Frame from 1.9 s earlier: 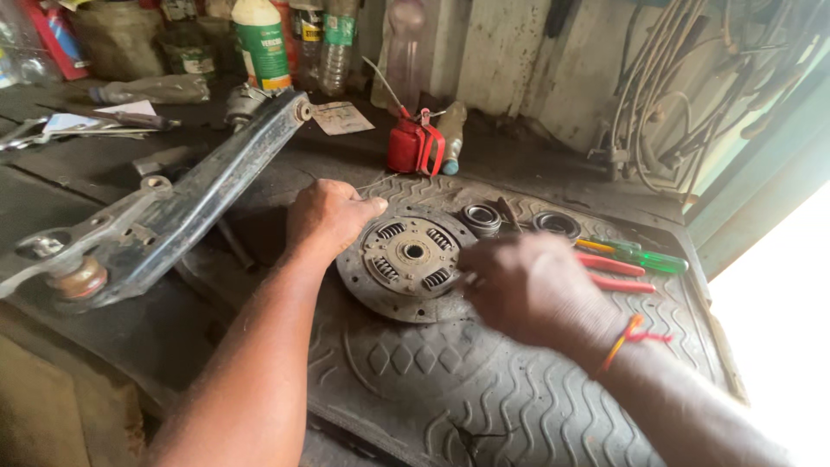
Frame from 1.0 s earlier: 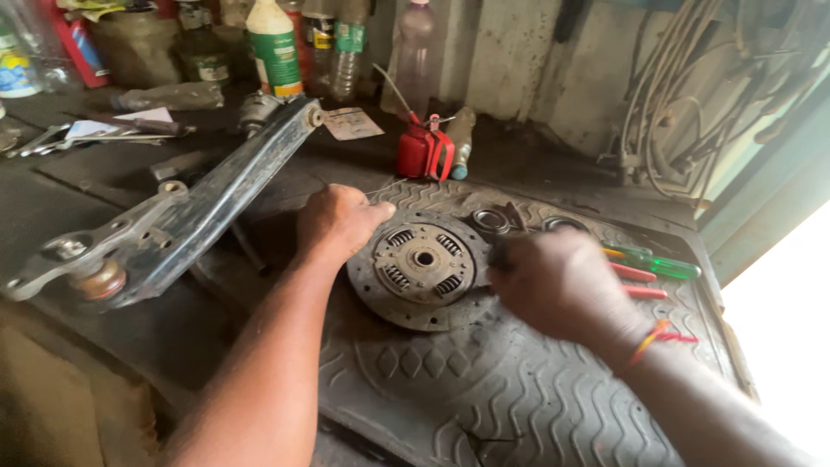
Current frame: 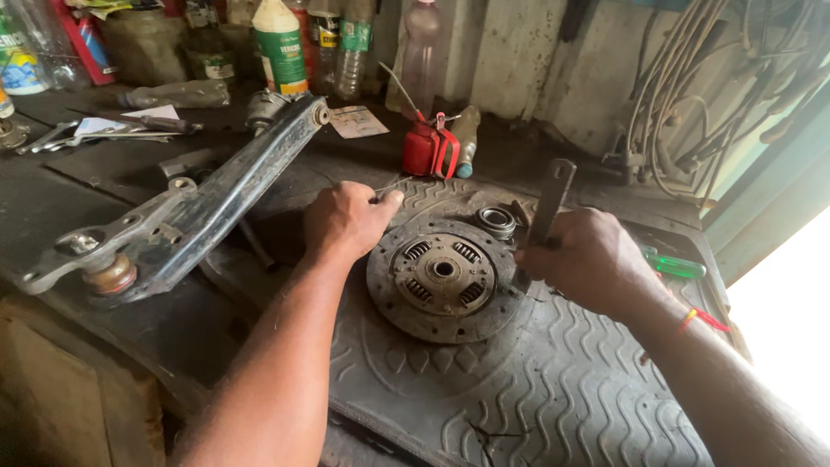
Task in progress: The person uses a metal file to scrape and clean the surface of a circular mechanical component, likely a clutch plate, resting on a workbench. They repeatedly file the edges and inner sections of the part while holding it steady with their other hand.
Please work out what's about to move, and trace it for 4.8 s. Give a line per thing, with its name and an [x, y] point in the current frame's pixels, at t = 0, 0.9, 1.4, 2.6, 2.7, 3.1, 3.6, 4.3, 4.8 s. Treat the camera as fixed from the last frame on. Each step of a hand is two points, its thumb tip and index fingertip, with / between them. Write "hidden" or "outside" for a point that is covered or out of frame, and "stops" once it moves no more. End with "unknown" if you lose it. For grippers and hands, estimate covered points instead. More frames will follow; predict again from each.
flat metal file: [545, 221] [454, 292] hidden [515, 240] [510, 244] [483, 260] [488, 251] [493, 247] [507, 228]
right hand: [522, 256]/[536, 258] [458, 305]/[476, 300] [444, 318]/[463, 313] [462, 268]/[462, 270] [458, 279]/[459, 276] [446, 290]/[455, 276] [441, 286]/[459, 281] [454, 271]/[469, 277] [466, 266]/[486, 276]

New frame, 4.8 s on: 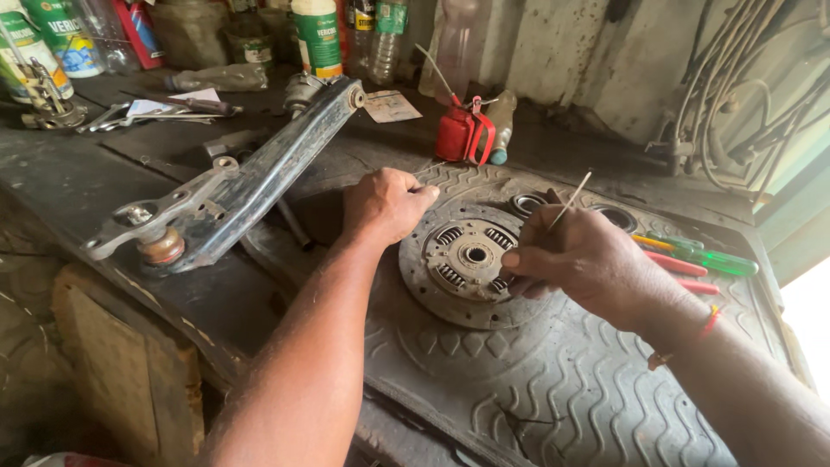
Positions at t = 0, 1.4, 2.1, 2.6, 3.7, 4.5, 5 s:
flat metal file: [555, 221] [591, 199] [573, 191] [584, 205] [609, 186] [544, 223] [547, 215]
left hand: [437, 191]/[421, 196] [441, 193]/[425, 196] [457, 174]/[444, 201] [460, 182]/[439, 198] [460, 185]/[447, 209] stops
right hand: [510, 258]/[529, 270] [549, 205]/[557, 222] [540, 209]/[542, 204] [551, 215]/[550, 210] [578, 199]/[589, 196] [514, 247]/[513, 236] [508, 241]/[511, 227]

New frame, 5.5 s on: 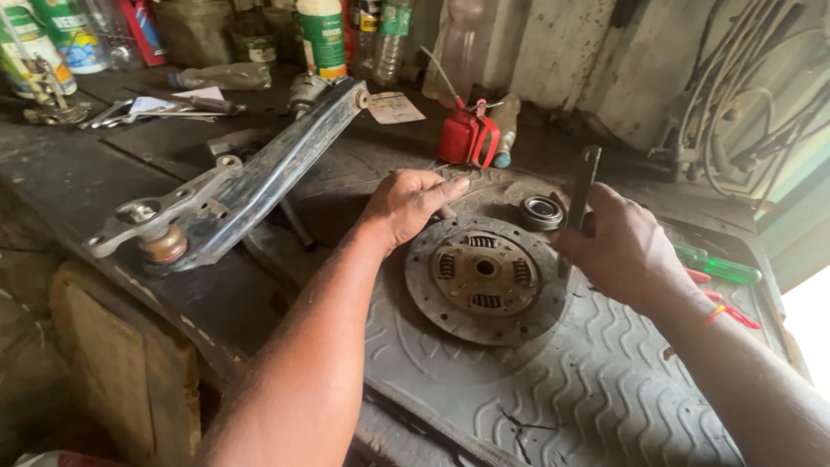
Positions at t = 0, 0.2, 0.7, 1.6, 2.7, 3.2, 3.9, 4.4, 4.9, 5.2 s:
flat metal file: [580, 208] [584, 207] [566, 234] [552, 215] [546, 199] [552, 199] [549, 206] [531, 211] [553, 207] [544, 209]
right hand: [555, 239]/[573, 197] [562, 238]/[607, 153] [541, 253]/[545, 219] [559, 206]/[560, 211] [520, 237]/[540, 240] [524, 241]/[552, 238] [513, 248]/[531, 236] [513, 251]/[529, 239] [517, 253]/[537, 240] [514, 252]/[529, 239]

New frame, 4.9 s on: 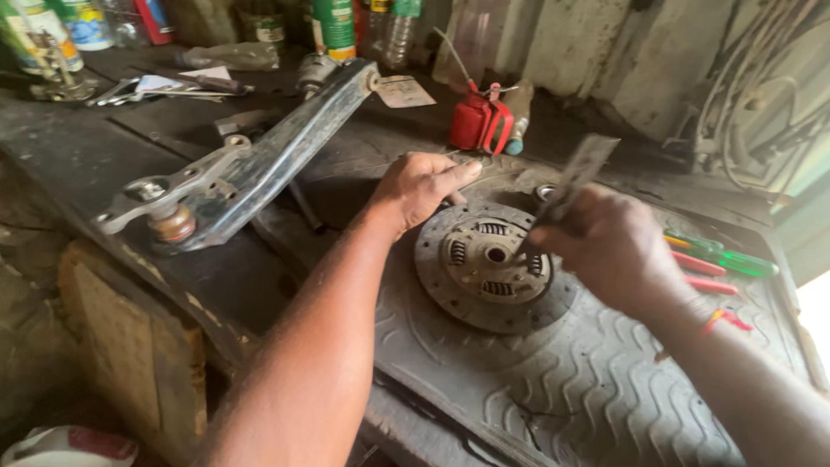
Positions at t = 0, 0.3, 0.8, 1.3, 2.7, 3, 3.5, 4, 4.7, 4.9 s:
flat metal file: [567, 195] [558, 196] [540, 204] [539, 213] [570, 203] [567, 207] [576, 201] [565, 214] [587, 208] [585, 200]
right hand: [529, 241]/[549, 229] [525, 240]/[541, 228] [521, 243]/[543, 233] [517, 247]/[535, 235] [540, 240]/[559, 239] [541, 246]/[561, 248] [545, 241]/[556, 236] [546, 255]/[572, 245] [560, 244]/[576, 226] [566, 232]/[588, 214]

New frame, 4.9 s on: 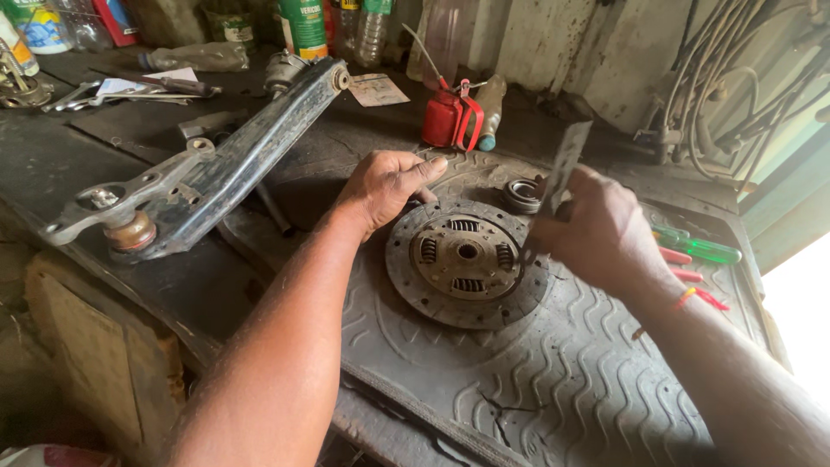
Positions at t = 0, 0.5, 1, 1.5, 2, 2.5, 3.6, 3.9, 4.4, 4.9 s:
flat metal file: [554, 192] [559, 182] [524, 180] [523, 183] [537, 184] [529, 188] [501, 215] [499, 219] [527, 199] [506, 211]
right hand: [536, 225]/[557, 206] [532, 216]/[553, 197] [504, 214]/[519, 193] [498, 209]/[511, 199] [506, 207]/[512, 200] [499, 217]/[501, 209] [467, 230]/[470, 219] [460, 241]/[461, 225] [482, 226]/[484, 210] [465, 223]/[465, 208]

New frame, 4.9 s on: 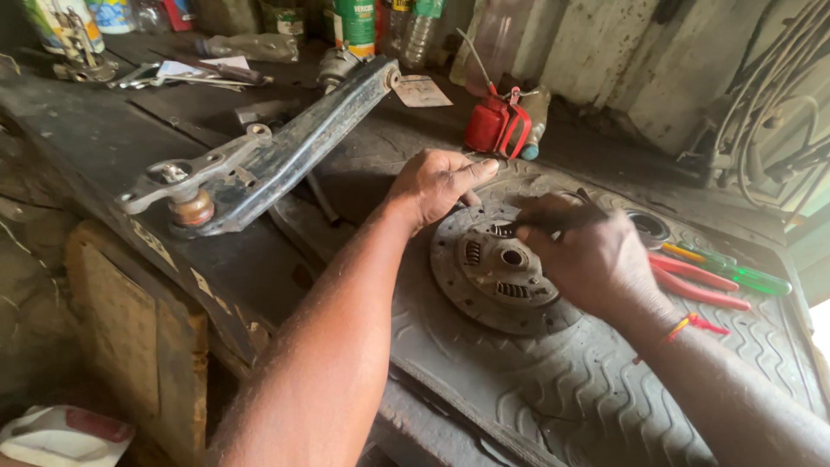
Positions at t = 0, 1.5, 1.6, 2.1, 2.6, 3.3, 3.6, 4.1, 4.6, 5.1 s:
flat metal file: [560, 221] [550, 222] [555, 222] [535, 235] [554, 244] [545, 239] [563, 242] [579, 211] [546, 231] [539, 231]
right hand: [518, 230]/[517, 215] [510, 238]/[508, 223] [513, 240]/[510, 225] [505, 253]/[504, 240] [513, 267]/[512, 250] [514, 261]/[509, 244] [524, 270]/[527, 253] [526, 245]/[522, 235] [515, 263]/[510, 249] [511, 261]/[509, 250]

